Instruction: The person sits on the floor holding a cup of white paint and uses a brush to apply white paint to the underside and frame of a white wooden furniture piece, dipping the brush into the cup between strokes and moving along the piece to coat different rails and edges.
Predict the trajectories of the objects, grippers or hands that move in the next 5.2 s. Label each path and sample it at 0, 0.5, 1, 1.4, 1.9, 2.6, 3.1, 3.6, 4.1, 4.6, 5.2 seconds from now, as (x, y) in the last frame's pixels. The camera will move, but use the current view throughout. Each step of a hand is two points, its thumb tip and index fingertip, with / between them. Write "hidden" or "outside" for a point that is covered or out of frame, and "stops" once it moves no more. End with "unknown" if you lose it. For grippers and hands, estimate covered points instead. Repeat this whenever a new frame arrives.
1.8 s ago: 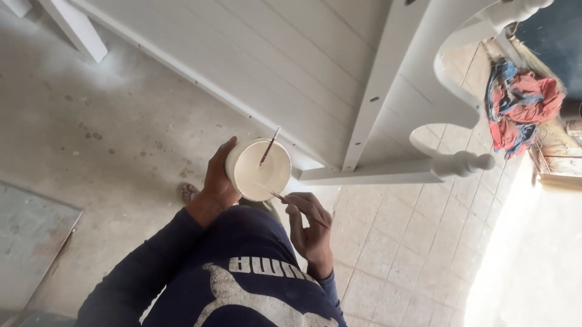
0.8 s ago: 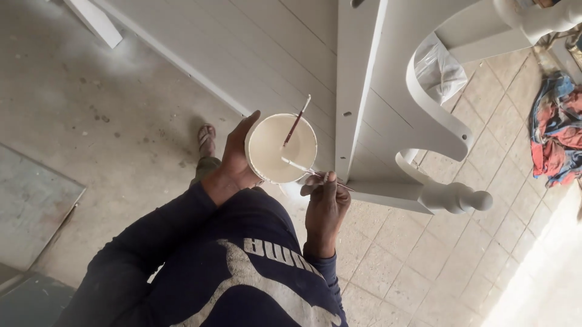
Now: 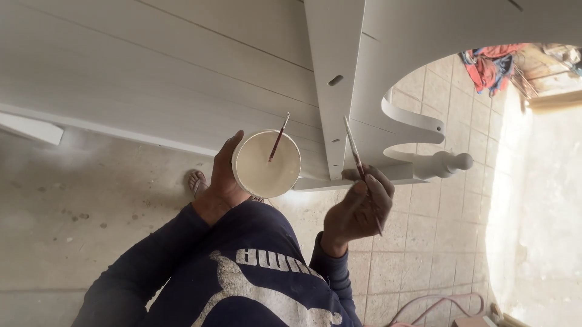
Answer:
white paint cup: (266, 164) (256, 162) (249, 159) (245, 156) (245, 155) (243, 152) (243, 151) (242, 154) (243, 155) (244, 153) (248, 153)
thin red-handled paintbrush: (363, 175) (344, 145) (341, 139) (334, 138) (332, 134) (335, 131) (334, 132) (350, 132) (350, 118) (360, 109) (367, 129)
thin red-handled paintbrush: (279, 137) (270, 137) (262, 133) (259, 131) stops
left hand: (238, 133)/(259, 136) (231, 130)/(253, 135) (222, 126)/(247, 133) (219, 124)/(244, 131) (221, 121)/(242, 128) (219, 119)/(237, 126) (219, 118)/(238, 125) (218, 120)/(238, 128) (219, 122)/(244, 130) (218, 120)/(239, 127) (221, 122)/(248, 127)
right hand: (362, 184)/(369, 175) (344, 146)/(350, 142) (339, 134)/(344, 129) (331, 133)/(336, 128) (331, 125)/(335, 121) (337, 119)/(339, 115) (335, 125)/(338, 117) (348, 122)/(348, 116) (349, 101)/(349, 104) (355, 91)/(354, 96) (367, 118)/(362, 116)

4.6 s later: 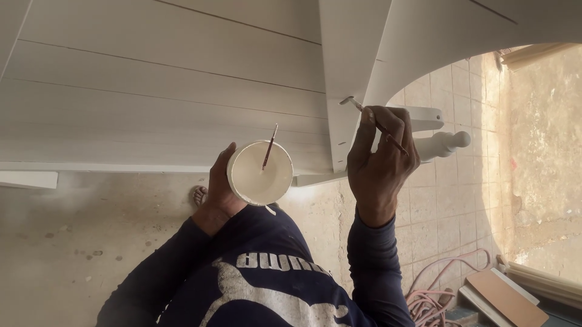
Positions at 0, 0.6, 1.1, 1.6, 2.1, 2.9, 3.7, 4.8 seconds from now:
white paint cup: (260, 173) (264, 172) (265, 179) (265, 182) (281, 180) (276, 171) (282, 167) (281, 165)
thin red-handled paintbrush: (378, 125) (384, 140) (382, 146) (389, 174) (318, 183) (345, 180) (376, 154) (375, 154)
thin red-handled paintbrush: (270, 147) (271, 145) (267, 152) (265, 154) (287, 155) (281, 143) (293, 141) (290, 139)
left hand: (230, 146)/(251, 149) (233, 147)/(259, 147) (234, 162)/(261, 156) (232, 166)/(259, 158) (245, 161)/(270, 150) (240, 152)/(264, 148) (251, 143)/(272, 143) (250, 141)/(270, 143)
right hand: (372, 110)/(371, 114) (383, 130)/(378, 128) (376, 138)/(375, 134) (385, 173)/(379, 163) (311, 182)/(313, 184) (346, 183)/(338, 182) (374, 153)/(375, 143) (370, 146)/(371, 139)

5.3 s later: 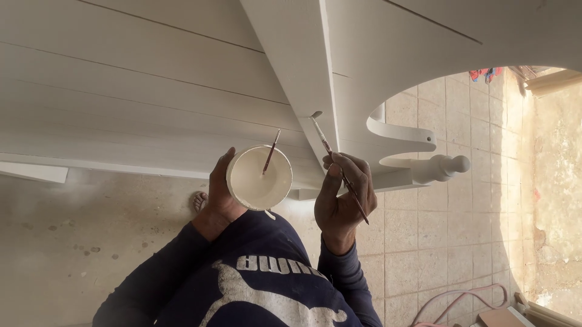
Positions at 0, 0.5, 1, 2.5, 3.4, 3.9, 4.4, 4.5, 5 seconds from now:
white paint cup: (259, 178) (257, 180) (254, 184) (265, 191) (273, 194) (277, 200) (274, 199) (272, 199) (268, 197)
thin red-handled paintbrush: (340, 170) (346, 175) (335, 170) (322, 205) (321, 226) (338, 217) (342, 196) (341, 193) (336, 188)
thin red-handled paintbrush: (271, 153) (268, 154) (264, 158) (276, 165) (284, 169) (288, 176) (286, 176) (284, 175) (279, 173)
left hand: (230, 151)/(255, 153) (228, 155)/(255, 156) (225, 161)/(253, 161) (230, 165)/(256, 164) (243, 172)/(267, 171) (254, 174)/(277, 176) (252, 176)/(274, 176) (251, 176)/(272, 176) (245, 173)/(269, 173)
right hand: (335, 163)/(337, 155) (343, 171)/(346, 163) (328, 164)/(332, 158) (316, 199)/(313, 200) (316, 227)/(315, 224) (349, 219)/(342, 217) (343, 200)/(342, 192) (341, 196)/(340, 189) (334, 188)/(336, 181)

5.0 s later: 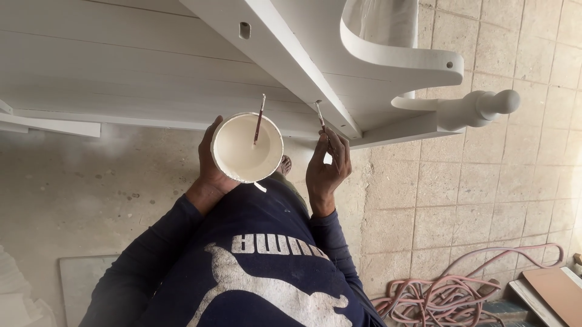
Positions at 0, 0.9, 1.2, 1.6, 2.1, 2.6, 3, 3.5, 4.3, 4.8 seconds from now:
white paint cup: (247, 148) (242, 145) (240, 142) (238, 141) (237, 139) (240, 140) (240, 141) (236, 143) (229, 146) (228, 146)
thin red-handled paintbrush: (326, 136) (318, 135) (315, 133) (313, 134) (314, 133) (316, 136) (323, 136) (331, 136) stops
thin red-handled paintbrush: (259, 120) (255, 117) (252, 114) (251, 114) (250, 112) (253, 112) (253, 113) (247, 114) (236, 114) (235, 116)
left hand: (218, 122)/(248, 120) (213, 118)/(244, 119) (210, 116)/(241, 117) (210, 113)/(239, 115) (208, 111)/(238, 113) (210, 111)/(240, 113) (213, 114)/(241, 114) (212, 120)/(239, 118) (204, 131)/(229, 124) (204, 132)/(230, 125)
right hand: (324, 137)/(326, 129) (313, 136)/(317, 126) (310, 136)/(314, 125) (308, 136)/(313, 125) (309, 134)/(315, 123) (311, 136)/(316, 125) (318, 137)/(322, 126) (329, 140)/(330, 129) (335, 138)/(330, 127) (336, 140)/(331, 130)

